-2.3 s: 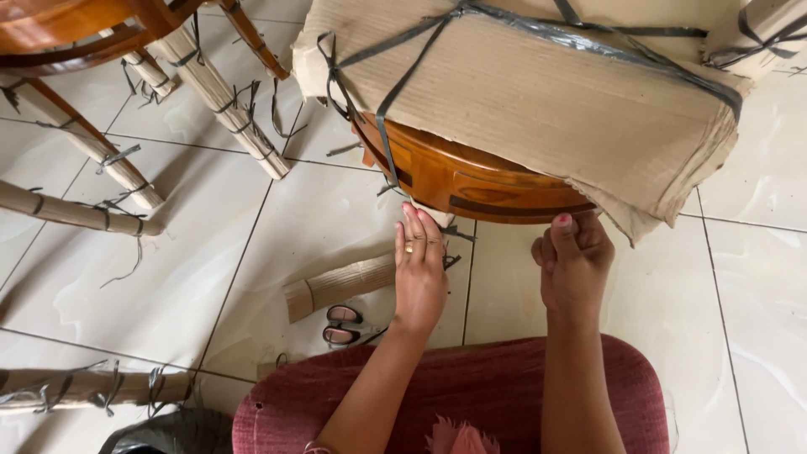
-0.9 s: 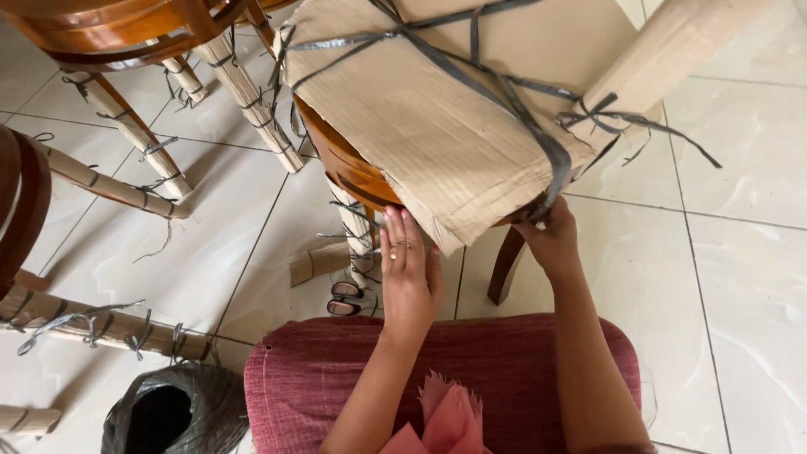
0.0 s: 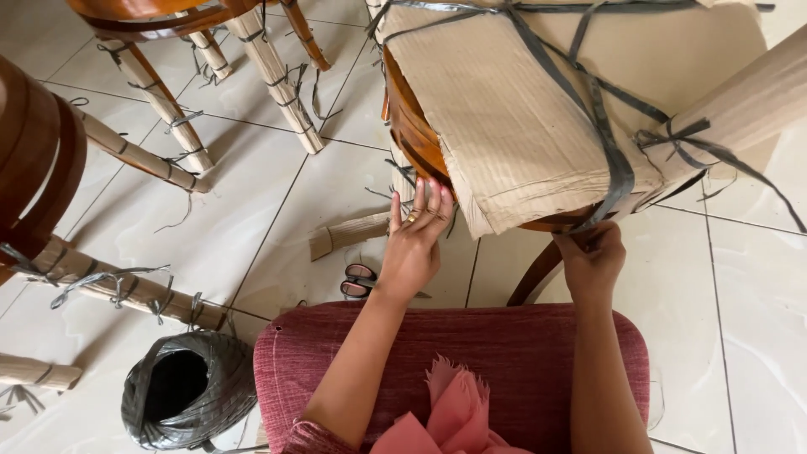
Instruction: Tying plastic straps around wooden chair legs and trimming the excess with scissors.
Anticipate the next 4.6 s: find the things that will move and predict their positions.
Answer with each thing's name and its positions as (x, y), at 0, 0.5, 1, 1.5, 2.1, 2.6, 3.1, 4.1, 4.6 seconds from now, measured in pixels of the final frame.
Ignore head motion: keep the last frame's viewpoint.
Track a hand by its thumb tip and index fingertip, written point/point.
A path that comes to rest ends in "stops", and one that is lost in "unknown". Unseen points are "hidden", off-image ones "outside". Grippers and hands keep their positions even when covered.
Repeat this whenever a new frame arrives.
wooden chair with cardboard-covered seat: (555, 113) (591, 92) (578, 90) (525, 79) (486, 81) (488, 99) stops
brown cardboard strip: (353, 231) (353, 231) (353, 231) (353, 231) (353, 231) (353, 231) (353, 231) (440, 249) (464, 232)
left hand: (428, 230)/(450, 189) (452, 238)/(477, 216) (488, 238)/(494, 185) (457, 236)/(473, 190) (451, 274)/(469, 240) (505, 392)/(496, 392) unknown
right hand: (558, 232)/(581, 239) (580, 247)/(593, 241) (554, 234)/(568, 229) (496, 218)/(512, 212) (462, 203)/(489, 185) (388, 291)/(392, 284) (358, 255)/(341, 238) (482, 243)/(484, 245) (498, 217)/(503, 218)

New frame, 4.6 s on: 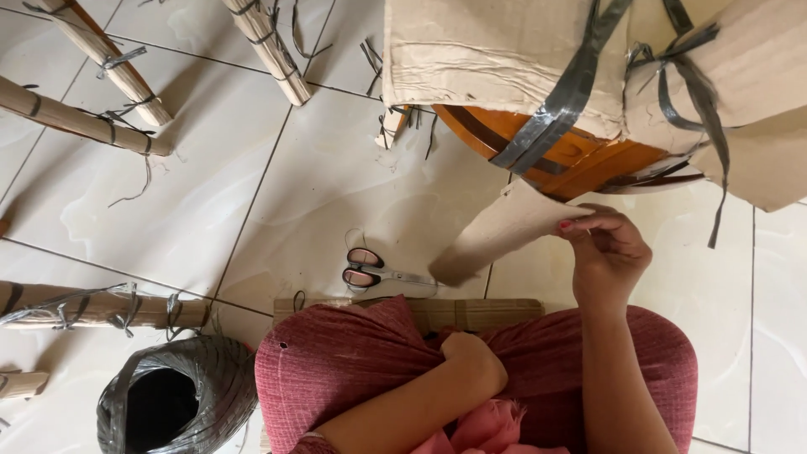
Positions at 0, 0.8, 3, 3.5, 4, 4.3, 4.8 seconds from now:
black and pink handled scissors: (385, 274) (385, 274) (342, 258) (327, 267) (285, 290) (195, 431) (201, 427)
ball of dark plastic strap: (174, 397) (174, 397) (174, 397) (174, 397) (174, 397) (174, 397) (180, 449)
long dark plastic strap: hidden hidden hidden hidden hidden (125, 418) outside
left hand: (480, 365)/(468, 367) (502, 401)/(484, 392) unknown
right hand: (561, 224)/(571, 229) (474, 307)/(477, 308) (342, 288)/(335, 285) (324, 287)/(340, 272) (275, 345)/(283, 334) (195, 447)/(196, 441) outside

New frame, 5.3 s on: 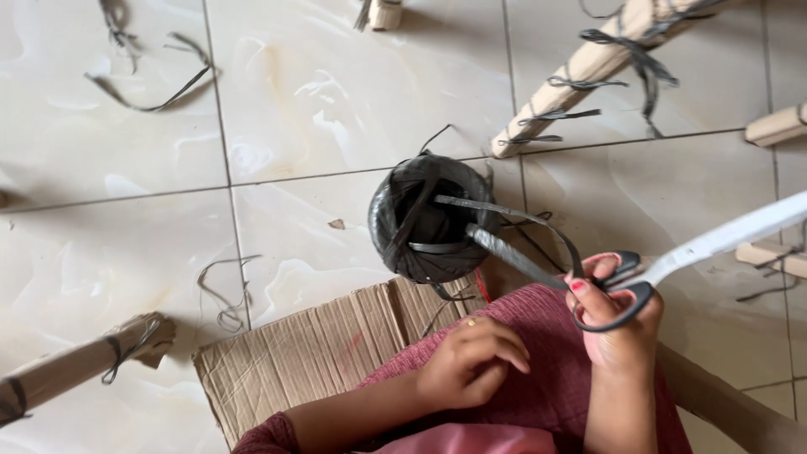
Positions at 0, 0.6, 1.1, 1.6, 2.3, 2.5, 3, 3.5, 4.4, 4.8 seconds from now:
black and pink handled scissors: (653, 271) outside (749, 376) outside (676, 408) (676, 397) (684, 355) outside outside (718, 391)
long dark plastic strap: (542, 252) (727, 448) (685, 439) (722, 441) (633, 411) (584, 387) (592, 336) outside (782, 352) (800, 306)
left hand: (500, 357)/(526, 370) (681, 428)/(687, 418) outside outside/(627, 443) (595, 397)/(613, 384) (553, 299)/(564, 289) (533, 243)/(541, 237) outside (759, 348)/(753, 356) (761, 299)/(752, 300)
right hand: (577, 282)/(594, 280) (791, 429)/outside (733, 378)/(754, 384) (757, 388)/(787, 389) (630, 437)/(653, 433) (633, 429)/(644, 417) (651, 369)/(668, 373) outside outside (682, 374)/(687, 388)

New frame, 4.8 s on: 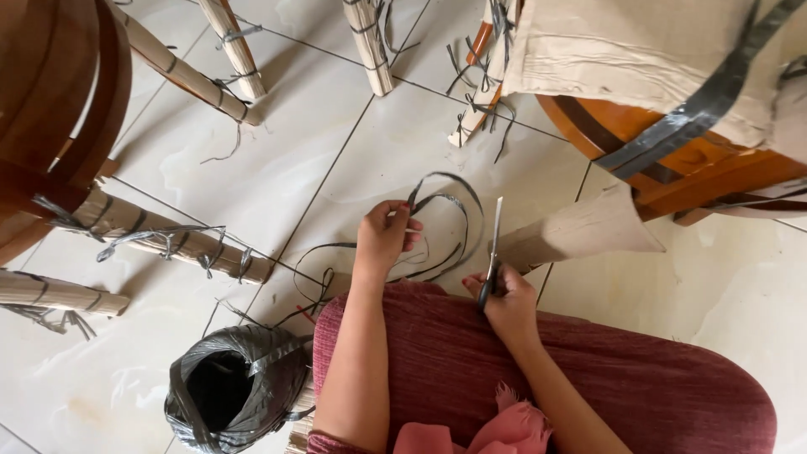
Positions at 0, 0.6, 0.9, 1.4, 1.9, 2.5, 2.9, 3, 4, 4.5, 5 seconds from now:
black and pink handled scissors: (492, 262) (478, 235) (489, 187) (477, 267) (469, 272) (468, 269) (470, 263) (478, 259) (496, 256) (497, 254) (482, 189)
long dark plastic strap: (441, 177) (432, 178) (438, 207) (441, 186) (426, 172) (457, 185) (456, 194) (472, 201) (498, 192) (465, 205) (459, 201)
left hand: (402, 210)/(413, 209) (410, 214)/(417, 212) (428, 221)/(437, 219) (415, 221)/(419, 218) (404, 203)/(408, 198) (418, 221)/(423, 217) (429, 219)/(432, 218) (446, 216)/(448, 217) (476, 205)/(478, 207) (475, 205)/(477, 211) (450, 203)/(450, 174)
right hand: (461, 281)/(478, 282) (449, 254)/(458, 252) (436, 204)/(448, 201) (457, 287)/(468, 289) (464, 299)/(473, 304) (472, 291)/(482, 312) (486, 275)/(483, 311) (492, 283)/(477, 306) (503, 278)/(489, 294) (501, 274)/(504, 298) (468, 203)/(474, 197)

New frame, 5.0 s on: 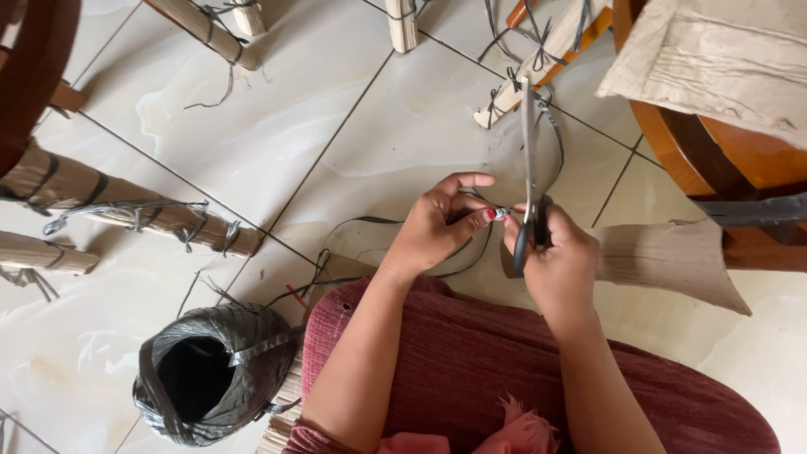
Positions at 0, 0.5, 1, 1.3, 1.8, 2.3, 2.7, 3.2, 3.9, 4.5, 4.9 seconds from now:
black and pink handled scissors: (530, 204) (547, 188) (497, 191) (515, 174) (499, 231) (496, 289) (484, 291) (476, 302) (490, 279) (501, 264) (507, 261)
long dark plastic strap: (499, 214) (464, 182) (460, 210) (468, 202) (448, 187) (445, 168) (469, 183) (453, 199) (492, 231) (521, 227) (524, 222)
left hand: (489, 217)/(493, 180) (416, 197)/(430, 174) (450, 222)/(450, 176) (431, 216)/(438, 210) (418, 207)/(434, 194) (409, 200)/(428, 182) (436, 197)/(444, 193) (413, 229)/(419, 217) (468, 232)/(464, 200) (491, 232)/(485, 186) (493, 229)/(490, 179)
right hand: (509, 217)/(518, 212) (515, 207)/(522, 207) (466, 215)/(473, 223) (514, 198)/(524, 190) (479, 248)/(491, 268) (478, 308)/(483, 316) (471, 318)/(475, 325) (469, 321)/(474, 339) (509, 315)/(466, 310) (513, 307)/(472, 318) (501, 293)/(485, 326)

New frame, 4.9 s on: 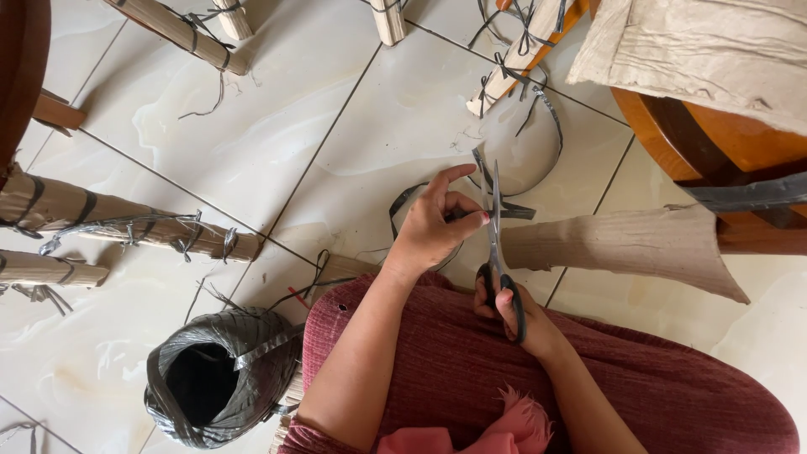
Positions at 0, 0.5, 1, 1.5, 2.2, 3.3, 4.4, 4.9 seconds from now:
black and pink handled scissors: (496, 252) (498, 258) (519, 240) (517, 229) (530, 231) (513, 220) (469, 282) (473, 276)
long dark plastic strap: (511, 212) (485, 205) (497, 239) (469, 227) (453, 155) (473, 246) (430, 149) (436, 152)
left hand: (478, 221)/(474, 170) (481, 220)/(478, 165) (486, 244)/(488, 192) (428, 202)/(439, 182) (420, 179)/(432, 176) (459, 250)/(464, 240) (401, 184)/(408, 171) (418, 172)/(423, 173)
right hand: (489, 285)/(477, 319) (495, 290)/(486, 315) (501, 255)/(508, 241) (521, 247)/(524, 258) (512, 246)/(524, 272) (483, 236)/(493, 249) (460, 299)/(475, 318) (462, 288)/(478, 312)

